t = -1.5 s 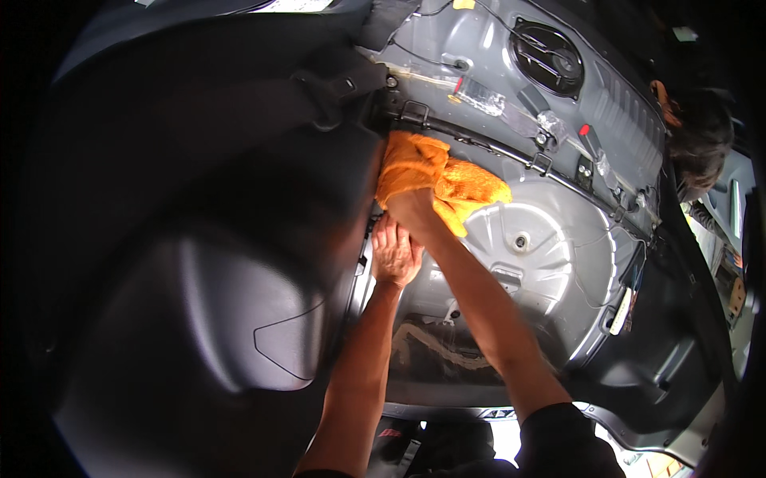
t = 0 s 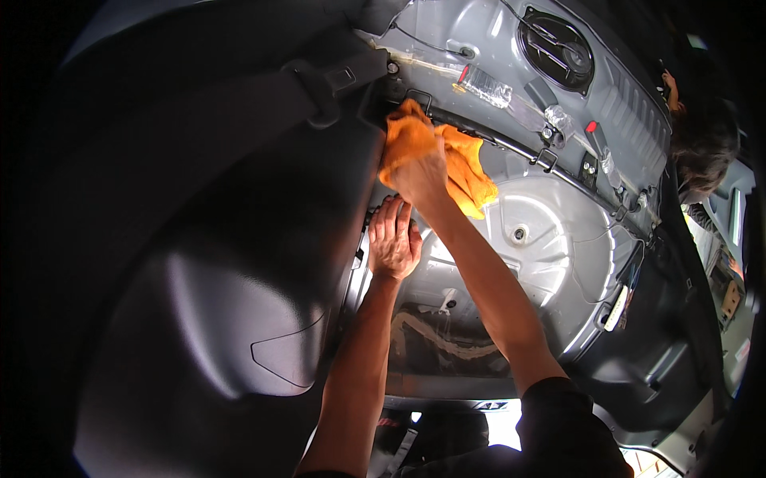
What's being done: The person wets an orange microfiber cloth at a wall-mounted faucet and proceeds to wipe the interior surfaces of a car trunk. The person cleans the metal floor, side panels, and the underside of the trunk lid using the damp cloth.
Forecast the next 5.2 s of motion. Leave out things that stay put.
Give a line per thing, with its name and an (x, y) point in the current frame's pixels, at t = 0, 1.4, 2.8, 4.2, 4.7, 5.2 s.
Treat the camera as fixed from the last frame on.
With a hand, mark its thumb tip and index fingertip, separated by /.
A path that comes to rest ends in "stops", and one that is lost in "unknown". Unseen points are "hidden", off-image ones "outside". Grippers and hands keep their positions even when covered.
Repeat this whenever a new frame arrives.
orange microfiber cloth: (438, 159) (444, 146) (444, 149) (471, 89) (475, 86) (466, 85)
right hand: (392, 156)/(393, 130) (405, 96)/(405, 79) (440, 106)/(441, 102) (412, 80)/(405, 60) (463, 38)/(454, 36) (405, 68)/(412, 73)

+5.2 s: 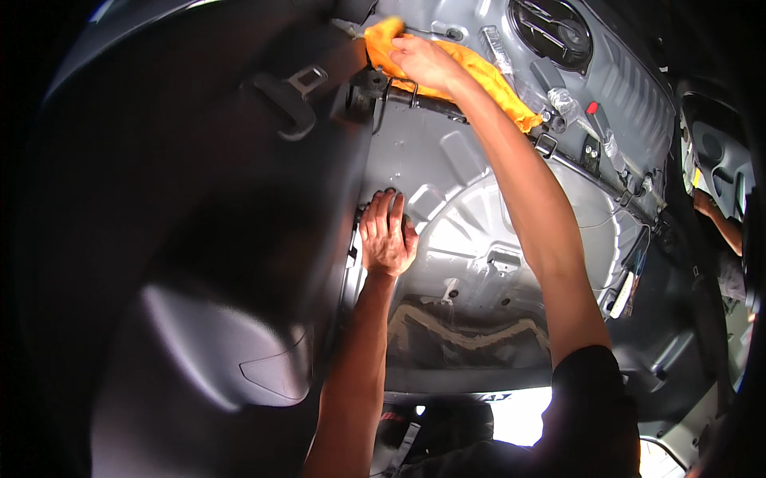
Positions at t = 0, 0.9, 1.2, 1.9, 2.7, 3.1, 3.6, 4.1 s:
orange microfiber cloth: (455, 67) (452, 80) (461, 80) (454, 84) (465, 84) (472, 81) (468, 83) (469, 75)
right hand: (387, 54)/(397, 58) (391, 54)/(378, 59) (391, 101)/(393, 97) (382, 74)/(383, 61) (388, 66)/(385, 67) (379, 63)/(377, 59) (384, 52)/(380, 53) (382, 71)/(385, 73)

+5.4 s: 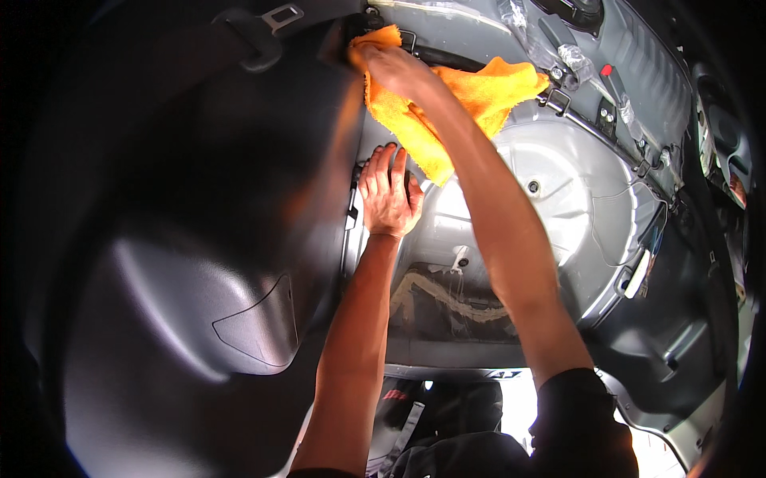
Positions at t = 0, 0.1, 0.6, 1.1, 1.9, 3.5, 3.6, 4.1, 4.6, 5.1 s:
orange microfiber cloth: (445, 102) (445, 98) (468, 92) (468, 104) (458, 108) (462, 104) (458, 105) (455, 101) stops
right hand: (372, 64)/(366, 59) (373, 67)/(364, 62) (401, 72)/(415, 57) (378, 69)/(378, 64) (395, 107)/(391, 79) (370, 52)/(365, 43) (364, 46)/(360, 38) (354, 31)/(356, 22) (348, 34)/(352, 25) (435, 42)/(424, 34)

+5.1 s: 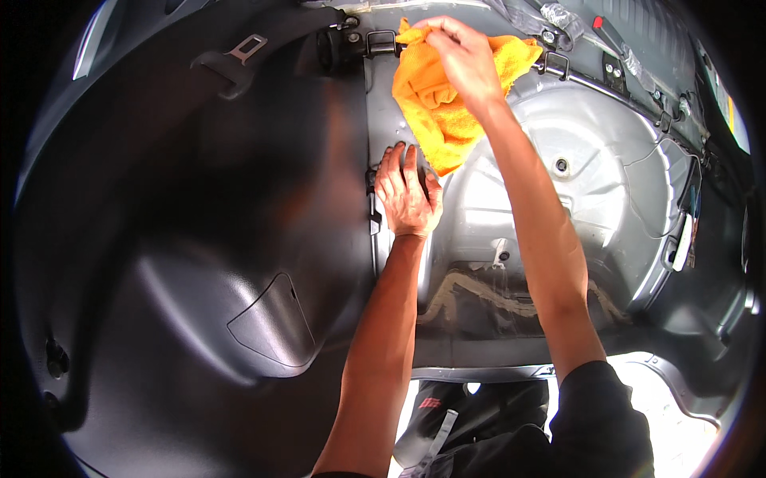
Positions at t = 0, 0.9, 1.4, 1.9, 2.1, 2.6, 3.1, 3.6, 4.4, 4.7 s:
orange microfiber cloth: (448, 91) (452, 88) (450, 85) (456, 86) (452, 85) (446, 98) (457, 74) (447, 84) (473, 84) (446, 98)
right hand: (415, 34)/(404, 30) (330, 48)/(327, 40) (344, 64)/(329, 63) (340, 56)/(334, 47) (340, 56)/(337, 48) (406, 61)/(394, 56) (402, 64)/(375, 45) (414, 38)/(412, 31) (404, 92)/(395, 74) (390, 69)/(393, 63)

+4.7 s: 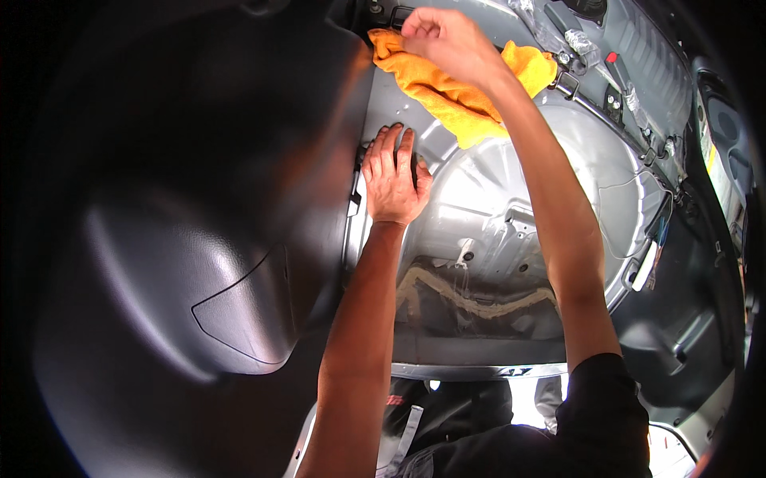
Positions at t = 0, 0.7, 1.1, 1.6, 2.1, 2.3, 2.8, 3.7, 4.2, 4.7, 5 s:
orange microfiber cloth: (455, 90) (462, 88) (475, 81) (468, 83) (473, 85) (474, 86) (460, 90) (461, 85) (452, 87) (481, 85) (479, 90)
left hand: (419, 166)/(410, 132) (427, 95)/(403, 59) (435, 63)/(398, 37) (440, 91)/(396, 55) (436, 57)/(396, 42) (441, 53)/(410, 40) (437, 63)/(393, 34) (433, 78)/(398, 43) (434, 99)/(398, 64) (439, 121)/(407, 76) (435, 141)/(411, 98)
right hand: (406, 47)/(409, 43) (401, 39)/(405, 12) (407, 22)/(402, 17) (401, 37)/(411, 12) (395, 10)/(390, 16) (378, 7)/(391, 15) (381, 20)/(391, 17) (385, 5)/(378, 7) (371, 15)/(381, 17) (370, 44)/(371, 27) (382, 62)/(374, 41)

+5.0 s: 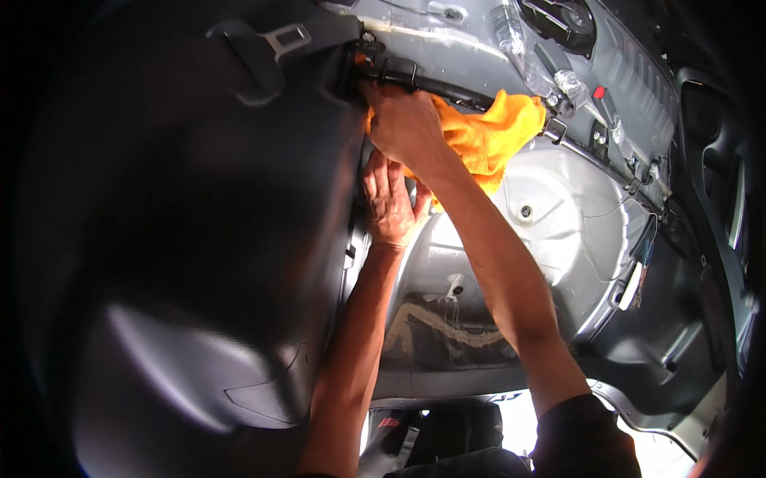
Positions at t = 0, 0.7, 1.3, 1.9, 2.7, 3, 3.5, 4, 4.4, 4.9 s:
orange microfiber cloth: (469, 141) (468, 136) (450, 150) (507, 172) (496, 105) (479, 121) (464, 100) (434, 60) stops
left hand: (426, 191)/(402, 152) (438, 202)/(424, 164) (444, 194)/(424, 161) (436, 185)/(414, 152) (424, 176)/(415, 144) (415, 181)/(403, 149) (414, 182)/(400, 149) (425, 180)/(413, 144) unknown
right hand: (373, 114)/(365, 91) (377, 129)/(364, 89) (381, 133)/(358, 94) (500, 182)/(507, 172) (461, 85)/(488, 73) (506, 104)/(517, 105) (472, 81)/(503, 64) (376, 34)/(377, 5) (411, 51)/(381, 29) (406, 40)/(375, 20)

